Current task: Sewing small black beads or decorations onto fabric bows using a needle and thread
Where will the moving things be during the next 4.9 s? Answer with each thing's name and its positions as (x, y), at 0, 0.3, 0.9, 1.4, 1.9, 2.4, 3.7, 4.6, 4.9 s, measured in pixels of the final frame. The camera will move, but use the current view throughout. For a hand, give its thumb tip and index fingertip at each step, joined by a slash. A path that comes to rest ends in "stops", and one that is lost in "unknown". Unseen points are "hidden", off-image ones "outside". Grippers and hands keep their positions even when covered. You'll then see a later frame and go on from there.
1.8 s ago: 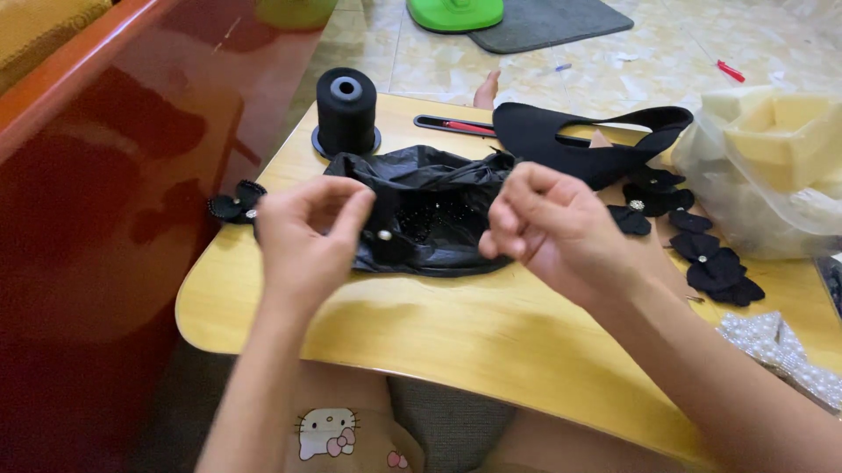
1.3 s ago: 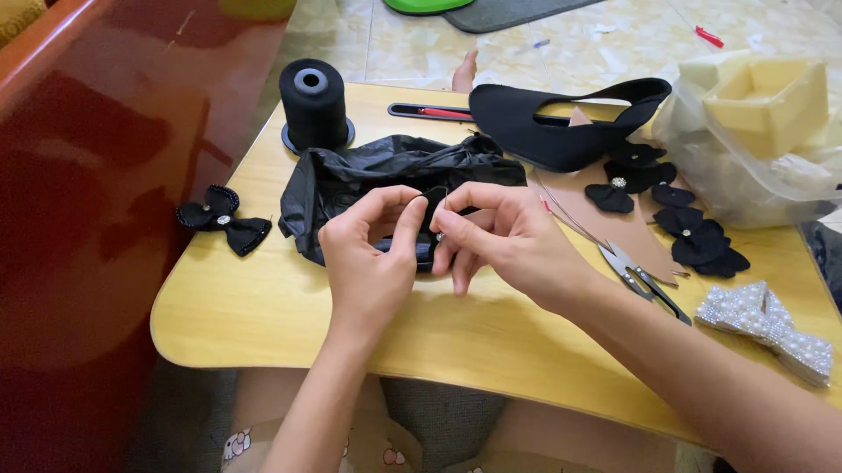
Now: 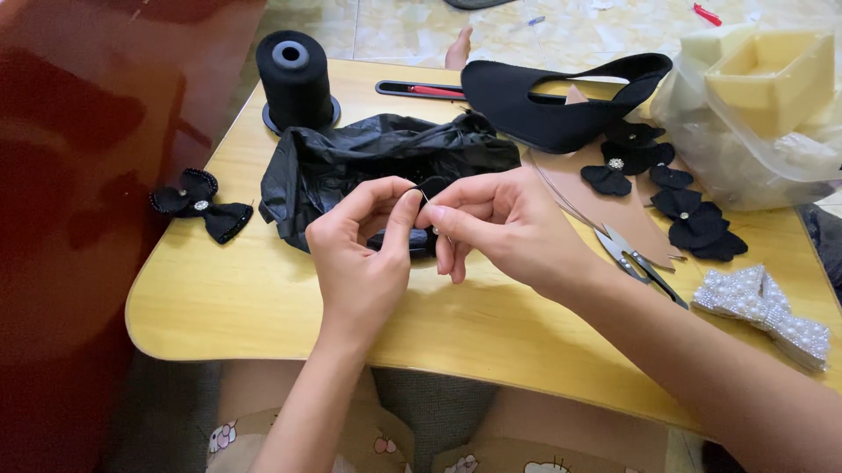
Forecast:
black fabric bow with pearl center: (429, 223) (428, 226) (402, 228) (413, 234) (430, 248) (329, 238) (290, 236) (321, 224) (332, 225)
sewing needle with thread: (425, 198) (426, 197) (403, 199) (410, 188) (497, 130) (576, 78) hidden (496, 142) (490, 143)
left hand: (411, 190)/(421, 192) (412, 190)/(422, 195) (391, 185)/(399, 190) (410, 195)/(413, 197) (437, 210)/(437, 212) (311, 199)/(315, 195) (303, 202)/(315, 203) (333, 206)/(342, 199) (349, 207)/(358, 201)
right hand: (430, 216)/(411, 226) (432, 215)/(414, 224) (426, 215)/(407, 196) (419, 215)/(425, 197) (451, 172)/(438, 169) (573, 79)/(562, 89) (534, 111)/(526, 123) (505, 133)/(497, 144) (500, 132)/(493, 145)

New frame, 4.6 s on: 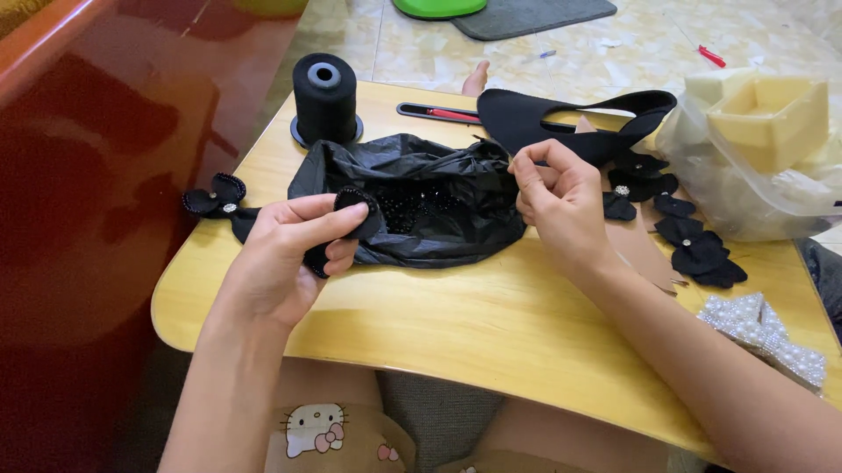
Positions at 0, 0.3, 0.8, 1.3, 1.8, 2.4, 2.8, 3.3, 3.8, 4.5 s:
black fabric bow with pearl center: (345, 229) (356, 230) (401, 251) (404, 253) (408, 253) (407, 249) (405, 244) (317, 226) (304, 254) (355, 251)
sewing needle with thread: (510, 163) (504, 163) (444, 213) (437, 226) (438, 227) (432, 222) hidden hidden hidden (476, 179)
left hand: (357, 213)/(365, 207) (373, 214)/(380, 209) (412, 235)/(419, 234) (415, 237)/(423, 236) (421, 238)/(427, 236) (423, 237)/(428, 234) (426, 240)/(425, 241) (341, 226)/(332, 242) (324, 243)/(330, 239) (377, 225)/(385, 223)
right hand: (519, 155)/(511, 165) (515, 154)/(508, 165) (455, 203)/(451, 207) (446, 212)/(447, 218) (444, 214)/(445, 218) (443, 222)/(435, 206) (432, 243)/(430, 223) (503, 164)/(498, 160) (548, 135)/(540, 133) (483, 175)/(477, 172)

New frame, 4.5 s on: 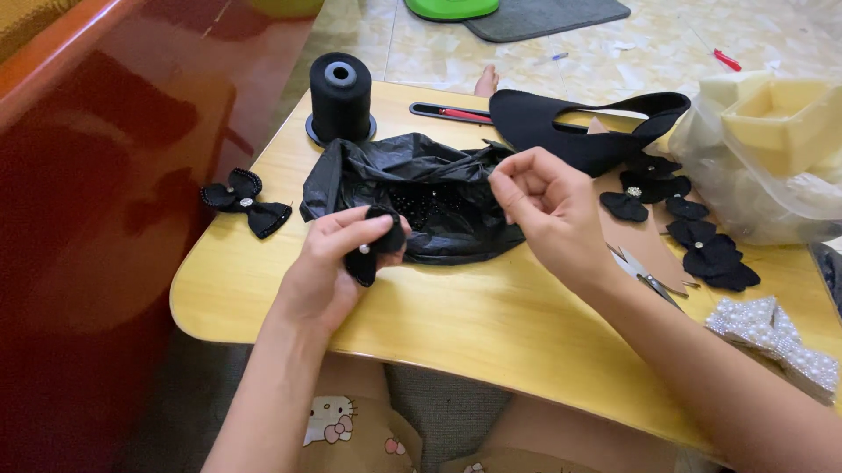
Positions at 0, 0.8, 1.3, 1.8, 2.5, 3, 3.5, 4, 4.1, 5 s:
black fabric bow with pearl center: (368, 247) (416, 265) (417, 267) (422, 275) (423, 278) (420, 279) (418, 273) (403, 253) (402, 253) (301, 203)
sewing needle with thread: (488, 179) (446, 240) (445, 243) (448, 256) (449, 262) (446, 262) (441, 257) hidden hidden hidden
left hand: (390, 222)/(397, 221) (436, 252)/(437, 251) (437, 252)/(436, 255) (436, 265)/(436, 265) (441, 272)/(439, 272) (436, 269)/(435, 271) (437, 260)/(437, 262) (429, 234)/(429, 235) (430, 234)/(429, 234) (291, 174)/(293, 181)
right hand: (495, 175)/(489, 172) (455, 227)/(451, 231) (457, 226)/(453, 230) (454, 236)/(452, 245) (456, 237)/(453, 252) (459, 234)/(450, 255) (451, 237)/(444, 248) (432, 268)/(429, 232) (427, 274)/(425, 238) (517, 158)/(499, 182)

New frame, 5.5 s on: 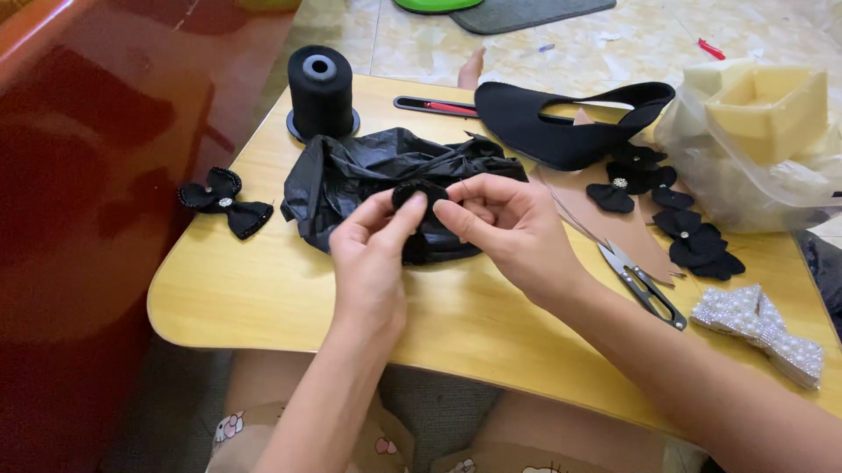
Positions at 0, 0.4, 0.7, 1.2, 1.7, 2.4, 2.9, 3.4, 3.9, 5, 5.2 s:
black fabric bow with pearl center: (417, 226) (433, 238) (422, 252) (429, 264) (417, 257) (402, 255) (403, 264) (403, 261) (394, 262) stops
sewing needle with thread: hidden hidden (436, 208) (443, 203) (451, 197) (446, 203) (446, 203) (443, 211) (445, 232) stops
left hand: (428, 192)/(420, 185) (442, 207)/(433, 187) (425, 202)/(425, 202) (434, 213)/(436, 216) (416, 212)/(417, 220) (405, 207)/(408, 216) (415, 215)/(424, 219) (407, 214)/(413, 219) (400, 215)/(404, 216) (393, 212)/(399, 212) (395, 211)/(399, 212)
right hand: (439, 207)/(441, 198) (449, 206)/(451, 204) (446, 212)/(438, 218) (473, 168)/(454, 152) (464, 184)/(463, 211) (457, 192)/(460, 217) (460, 191)/(460, 218) (453, 200)/(458, 226) (448, 210)/(453, 238) (447, 215)/(451, 238) (444, 218)/(448, 239)

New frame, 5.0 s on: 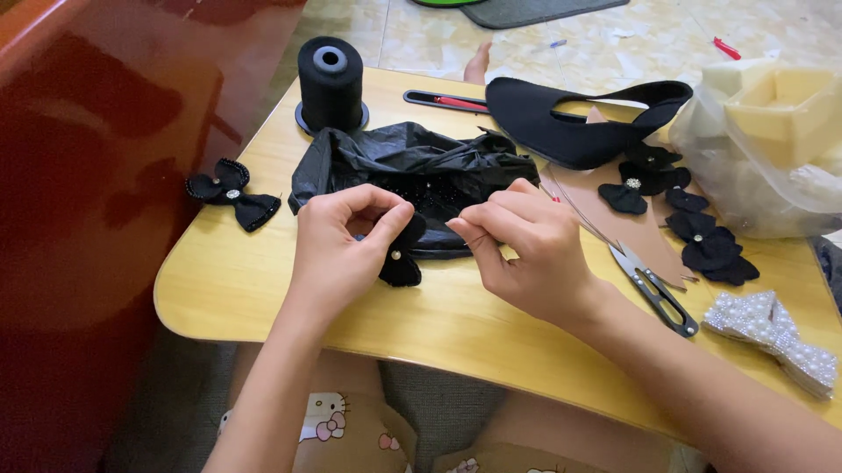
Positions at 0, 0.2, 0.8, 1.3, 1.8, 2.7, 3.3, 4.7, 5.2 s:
black fabric bow with pearl center: (397, 255) (398, 256) (389, 258) (310, 246) (303, 263) (305, 271) (311, 274) (294, 270) (294, 270)
sewing needle with thread: (454, 229) (452, 228) hidden hidden hidden hidden hidden (427, 177) (462, 146)
left hand: (404, 208)/(409, 208) (405, 207)/(409, 208) (400, 214)/(402, 214) (315, 201)/(312, 202) (304, 228)/(304, 222) (301, 257)/(291, 220) (303, 255)/(297, 226) (401, 193)/(420, 179) (395, 198)/(405, 152)
right hand: (460, 213)/(462, 236) (457, 215)/(460, 237) (450, 222)/(452, 235) (481, 181)/(457, 176) (483, 189)/(457, 171) (459, 208)/(439, 213) (462, 210)/(444, 210) (441, 184)/(435, 183) (467, 155)/(462, 157)

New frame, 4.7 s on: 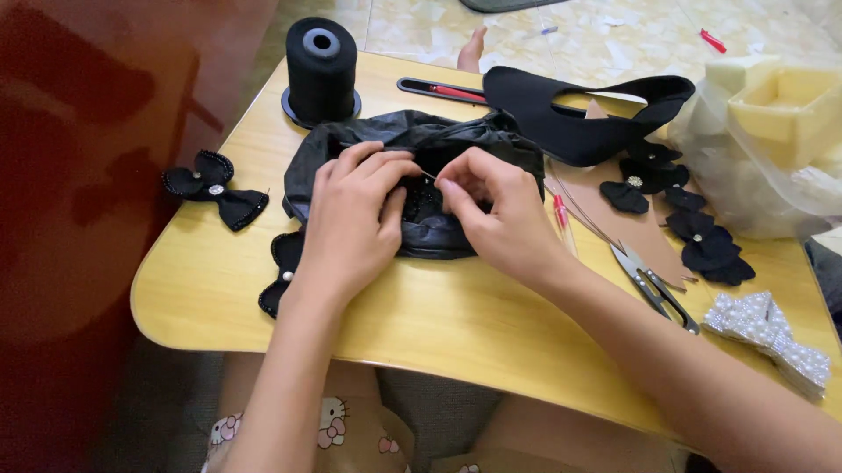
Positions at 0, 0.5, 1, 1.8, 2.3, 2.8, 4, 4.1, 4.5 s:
sewing needle with thread: (429, 176) (461, 140) (443, 193) (436, 206) (433, 216) stops
left hand: (401, 192)/(421, 178) (393, 196)/(404, 148) (417, 180)/(450, 143) (443, 244)/(447, 154) stops
right hand: (444, 184)/(438, 182) (466, 150)/(461, 152) (451, 198)/(448, 186) (453, 218)/(449, 211) (448, 227)/(443, 219) (447, 228)/(442, 224) (449, 223)/(436, 213) stops

